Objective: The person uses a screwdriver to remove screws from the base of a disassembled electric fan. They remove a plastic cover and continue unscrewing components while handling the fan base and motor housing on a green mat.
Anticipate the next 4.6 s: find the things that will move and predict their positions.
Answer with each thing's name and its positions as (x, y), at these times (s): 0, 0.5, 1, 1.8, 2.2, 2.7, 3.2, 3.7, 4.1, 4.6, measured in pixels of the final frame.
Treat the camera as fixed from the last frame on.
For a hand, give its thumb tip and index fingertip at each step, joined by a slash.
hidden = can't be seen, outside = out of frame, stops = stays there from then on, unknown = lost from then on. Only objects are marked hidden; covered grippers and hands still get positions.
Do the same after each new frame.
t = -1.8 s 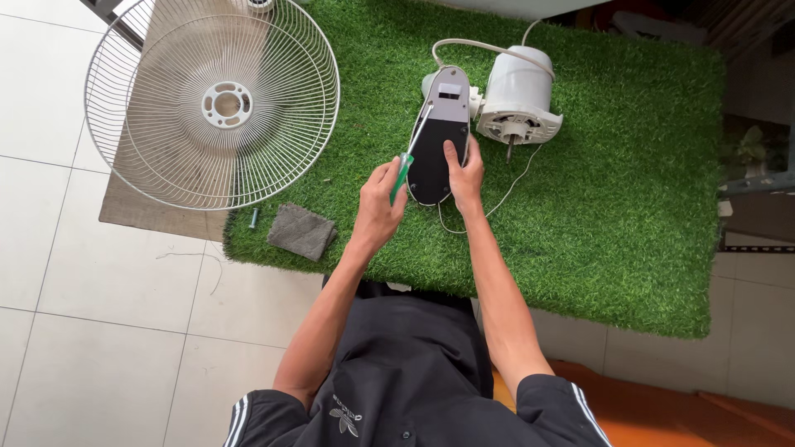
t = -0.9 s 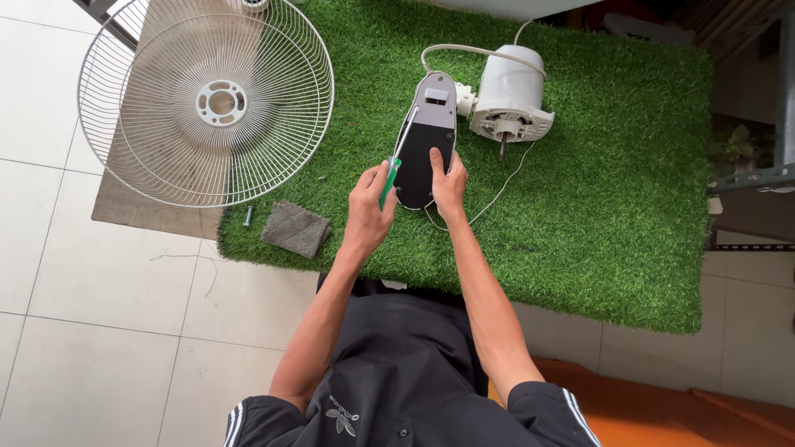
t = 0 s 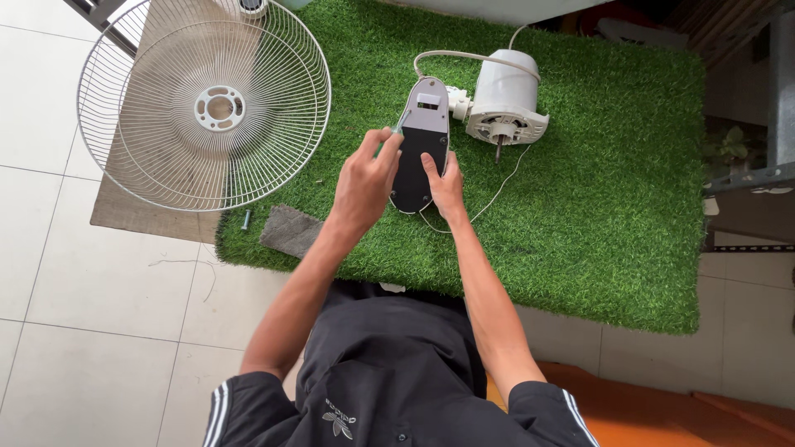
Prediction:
green-handled screwdriver: (397, 130) (411, 129) (398, 120) (409, 113) hidden hidden hidden hidden hidden (395, 113)
left hand: (397, 153)/(396, 134) (407, 147)/(419, 130) (407, 121)/(383, 113) (387, 133)/(404, 110) (397, 138)/(423, 114) (412, 146)/(397, 125) (388, 145)/(402, 131) (398, 144)/(384, 124) (390, 142)/(398, 120) (382, 128)/(388, 111)

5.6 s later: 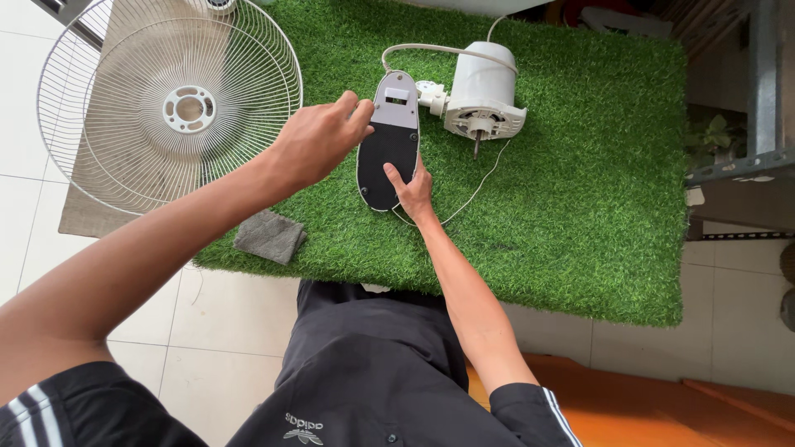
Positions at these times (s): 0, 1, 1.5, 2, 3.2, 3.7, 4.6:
left hand: (369, 134)/(359, 111) (371, 132)/(380, 108) (345, 127)/(349, 118) (360, 141)/(364, 123) (358, 146)/(355, 129) (343, 155)/(357, 140) (355, 135)/(365, 117)

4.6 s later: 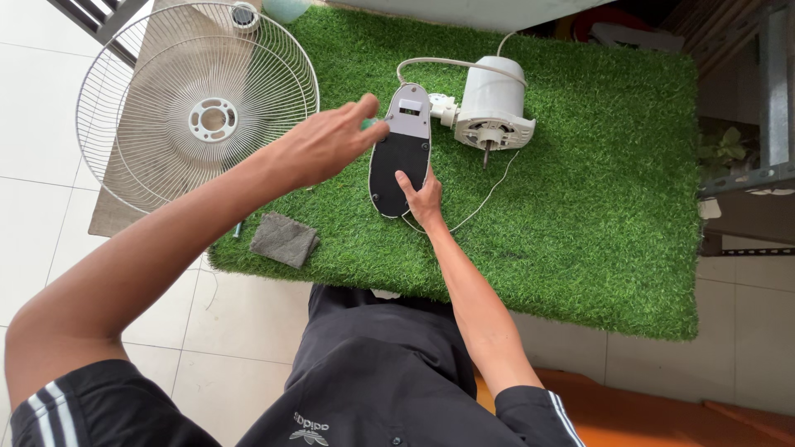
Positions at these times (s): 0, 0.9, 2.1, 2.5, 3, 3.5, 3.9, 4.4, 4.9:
green-handled screwdriver: (373, 123) hidden hidden (369, 124) (366, 120) (363, 118) (362, 122) (355, 134) (353, 136)
left hand: (367, 141)/(376, 123) (362, 133)/(371, 113) (348, 138)/(363, 118) (369, 142)/(348, 125) (347, 141)/(357, 126) (366, 134)/(347, 119) (356, 139)/(343, 127) (351, 144)/(339, 137) (350, 147)/(341, 137)
right hand: (397, 173)/(410, 159) (396, 171)/(410, 156) (397, 171)/(408, 156) (397, 171)/(408, 157) (396, 171)/(408, 157) (397, 172)/(409, 158) (397, 171)/(408, 159) (408, 144)/(431, 127) (395, 116)/(394, 108)

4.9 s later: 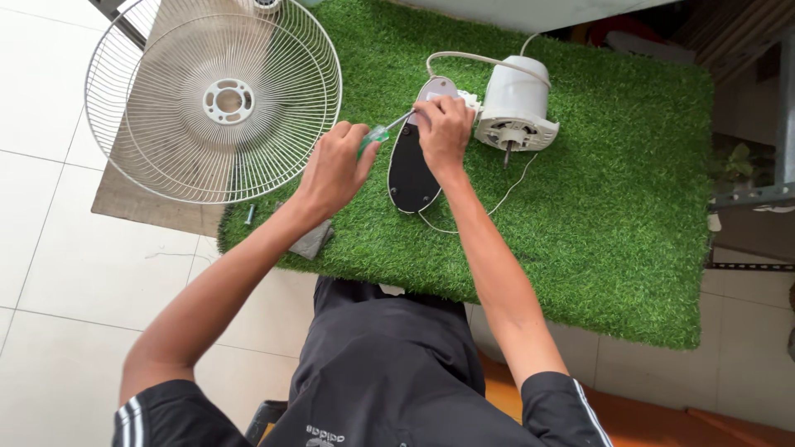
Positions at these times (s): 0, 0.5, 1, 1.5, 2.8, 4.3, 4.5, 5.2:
green-handled screwdriver: (379, 134) (367, 141) (308, 162) (296, 186) (314, 192) (416, 125) stops
small metal screw: (414, 110) (419, 109) hidden hidden hidden (331, 188) stops
left hand: (375, 145)/(366, 134) (355, 147)/(352, 143) (292, 173)/(297, 172) (283, 200)/(288, 199) (305, 211)/(304, 201) (409, 143)/(401, 124) (408, 141)/(401, 122) (413, 143)/(408, 122)
right hand: (416, 115)/(416, 106) (425, 111)/(429, 107) (349, 162)/(347, 157) (332, 193)/(330, 187) (354, 174)/(354, 171) (430, 167)/(433, 158) stops

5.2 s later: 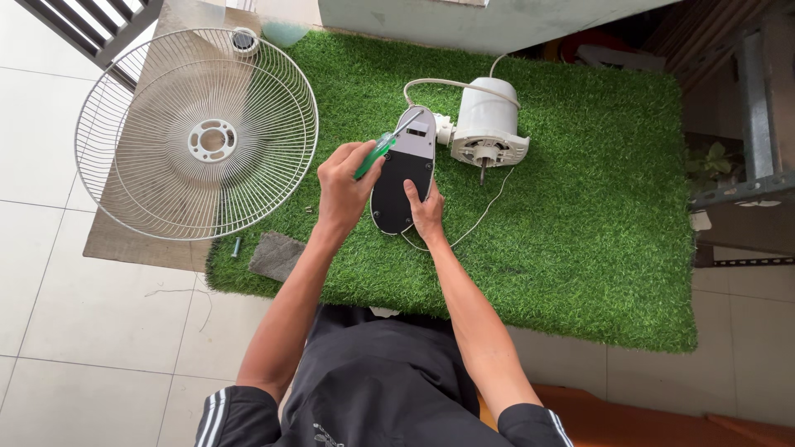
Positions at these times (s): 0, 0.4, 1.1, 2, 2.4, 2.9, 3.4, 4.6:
green-handled screwdriver: (388, 142) (397, 136) hidden (407, 115) (406, 113) (404, 111) (402, 109) hidden
left hand: (381, 158)/(375, 140) (399, 151)/(398, 133) (413, 134)/(420, 120) (419, 118)/(398, 109) (410, 122)/(418, 110) (390, 132)/(395, 119) (404, 124)/(392, 95) (410, 105)/(412, 100)
right hand: (406, 182)/(411, 174) (401, 185)/(413, 169) (388, 194)/(410, 165) stops

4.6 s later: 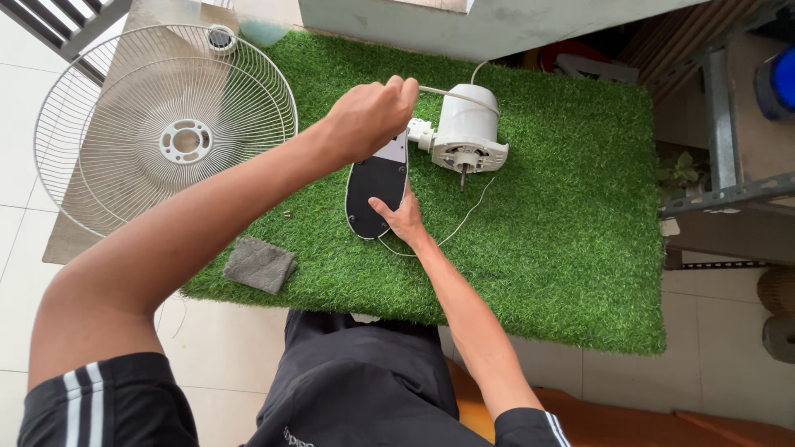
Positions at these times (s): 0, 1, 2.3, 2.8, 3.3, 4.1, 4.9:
left hand: (391, 108)/(393, 103) (400, 122)/(376, 105) (370, 119)/(376, 107) (370, 126)/(396, 107) (377, 113)/(382, 102) (380, 110)/(385, 101) (390, 118)/(385, 96)

